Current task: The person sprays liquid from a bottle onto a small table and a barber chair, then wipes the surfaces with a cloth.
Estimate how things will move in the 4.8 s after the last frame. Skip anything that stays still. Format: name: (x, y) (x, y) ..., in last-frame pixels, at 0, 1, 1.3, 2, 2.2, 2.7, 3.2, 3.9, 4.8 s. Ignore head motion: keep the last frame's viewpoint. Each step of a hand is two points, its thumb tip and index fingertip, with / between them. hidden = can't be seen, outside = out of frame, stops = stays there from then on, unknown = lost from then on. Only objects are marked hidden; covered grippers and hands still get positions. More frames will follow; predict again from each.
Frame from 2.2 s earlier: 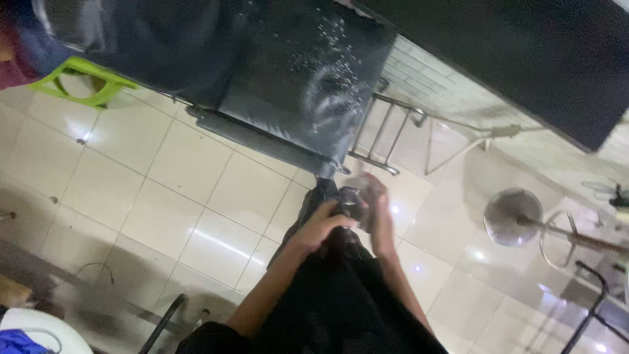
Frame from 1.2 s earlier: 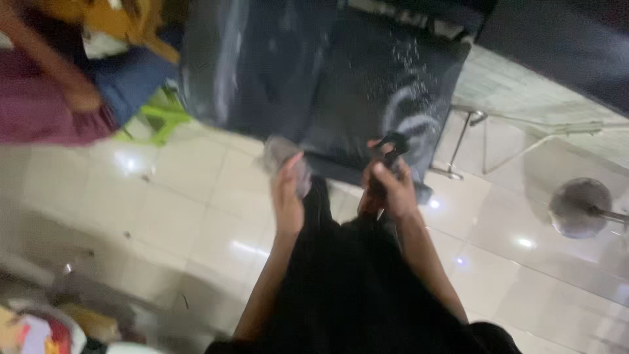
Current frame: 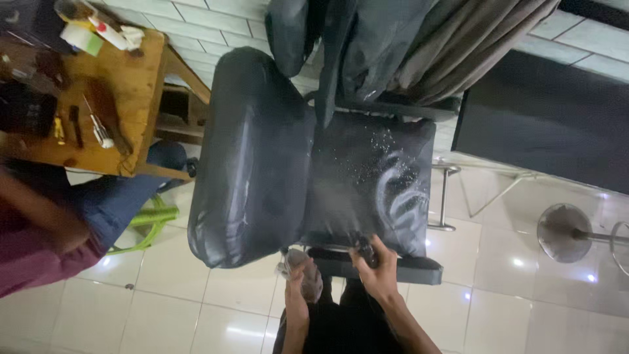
dark brown spray bottle: (366, 256) (432, 275) (430, 283) (438, 293) (432, 294) (449, 304) (393, 293) (365, 298) (408, 241)
grey cleaning cloth: (302, 272) (303, 249) (308, 255) (295, 262) (294, 264) (287, 270) (290, 276) (296, 296) (292, 301)
left hand: (296, 270)/(311, 259) (297, 243)/(316, 240) (305, 245)/(322, 246) (275, 256)/(304, 251) (275, 259)/(304, 254) (269, 266)/(294, 263) (280, 276)/(298, 272) (291, 287)/(305, 287) (289, 292)/(302, 290)
right hand: (355, 248)/(357, 240) (430, 260)/(436, 251) (427, 267)/(431, 259) (434, 275)/(441, 263) (428, 280)/(434, 268) (442, 292)/(447, 289) (378, 285)/(391, 277) (350, 288)/(359, 277) (404, 212)/(406, 223)

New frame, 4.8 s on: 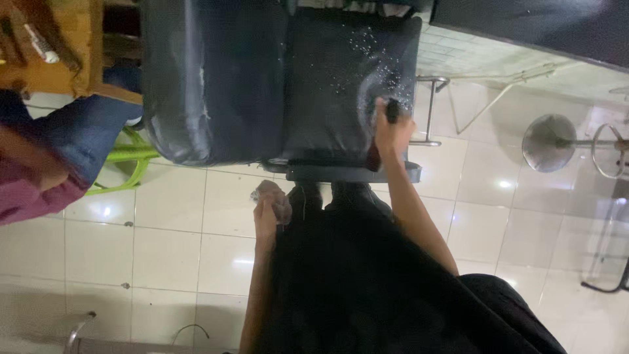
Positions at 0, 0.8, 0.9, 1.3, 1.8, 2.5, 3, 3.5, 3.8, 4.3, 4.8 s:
dark brown spray bottle: (383, 133) (365, 179) (351, 171) (297, 161) (148, 104) (141, 136) (128, 122) (175, 154) (171, 175) (166, 201) (168, 167)
grey cleaning cloth: (272, 202) (343, 156) (356, 154) (317, 127) (223, 37) outside outside outside (276, 13) (281, 70) (266, 17)
left hand: (268, 194)/(282, 192) (364, 206)/(355, 162) (366, 200)/(359, 165) (319, 190)/(322, 165) (204, 106)/(164, 74) (197, 126)/(179, 117) (172, 109)/(163, 108) (168, 138)/(158, 141) (164, 190)/(160, 186) (165, 202)/(158, 188) (181, 168)/(146, 141)
right hand: (379, 101)/(382, 115) (375, 144)/(374, 146) (353, 155)/(359, 137) (335, 141)/(338, 125) (248, 58)/(263, 27) outside outside outside (278, 20)/(279, 4) (280, 72)/(284, 64) (267, 32)/(265, 17)

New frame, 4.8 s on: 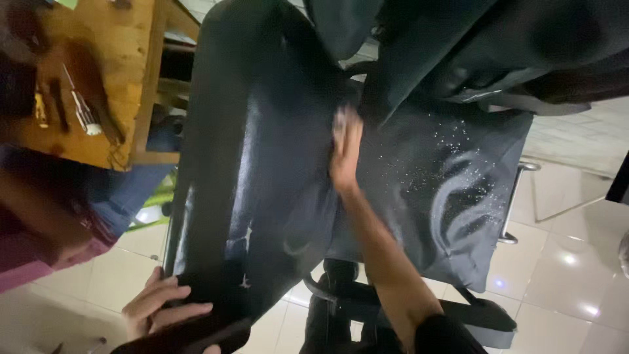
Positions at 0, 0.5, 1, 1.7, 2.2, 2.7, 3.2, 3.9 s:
dark brown spray bottle: (187, 338) outside outside outside (163, 342) (169, 347) (175, 347) (175, 348)
grey cleaning cloth: (340, 123) (270, 149) (197, 252) (299, 191) (315, 196) (323, 199) (350, 127) (328, 163)
left hand: (203, 338)/(167, 295) (204, 349)/(189, 304) outside outside/(182, 348) (199, 336)/(184, 289) (207, 344)/(198, 315) (221, 332)/(203, 345) (205, 343)/(204, 345)
right hand: (339, 141)/(339, 121) (262, 180)/(253, 157) (189, 321)/(171, 323) (297, 202)/(300, 176) (315, 246)/(309, 223) (318, 210)/(325, 187) (356, 152)/(352, 128) (331, 170)/(333, 151)

